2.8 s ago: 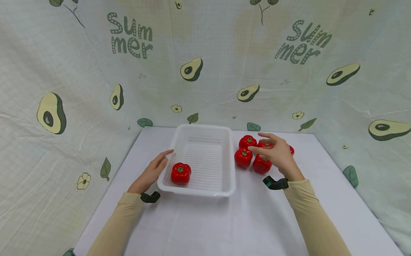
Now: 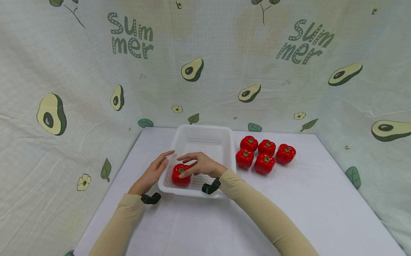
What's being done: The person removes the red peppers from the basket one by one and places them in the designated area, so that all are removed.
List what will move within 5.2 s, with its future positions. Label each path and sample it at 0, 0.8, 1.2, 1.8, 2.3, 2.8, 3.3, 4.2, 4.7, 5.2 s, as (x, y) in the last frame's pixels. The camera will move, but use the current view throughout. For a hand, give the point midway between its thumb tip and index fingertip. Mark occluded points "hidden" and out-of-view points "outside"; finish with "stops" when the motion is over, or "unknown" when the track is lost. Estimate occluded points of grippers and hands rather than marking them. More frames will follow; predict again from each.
red bell pepper: (182, 175) (181, 175) (182, 175) (181, 174) (185, 168) (197, 157) (221, 149) (273, 147) (288, 157) (290, 167)
right hand: (178, 169) (179, 172) (179, 172) (179, 170) (183, 165) (197, 154) (222, 146) (280, 141) (294, 152) (297, 162)

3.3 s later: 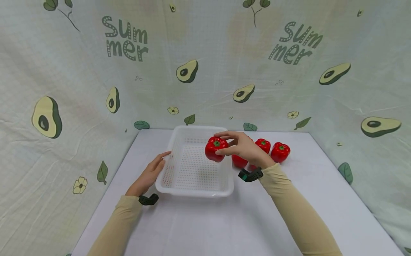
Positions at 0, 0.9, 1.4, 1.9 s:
red bell pepper: (216, 149) (268, 145) (282, 155) (285, 165)
right hand: (218, 146) (274, 139) (288, 150) (291, 159)

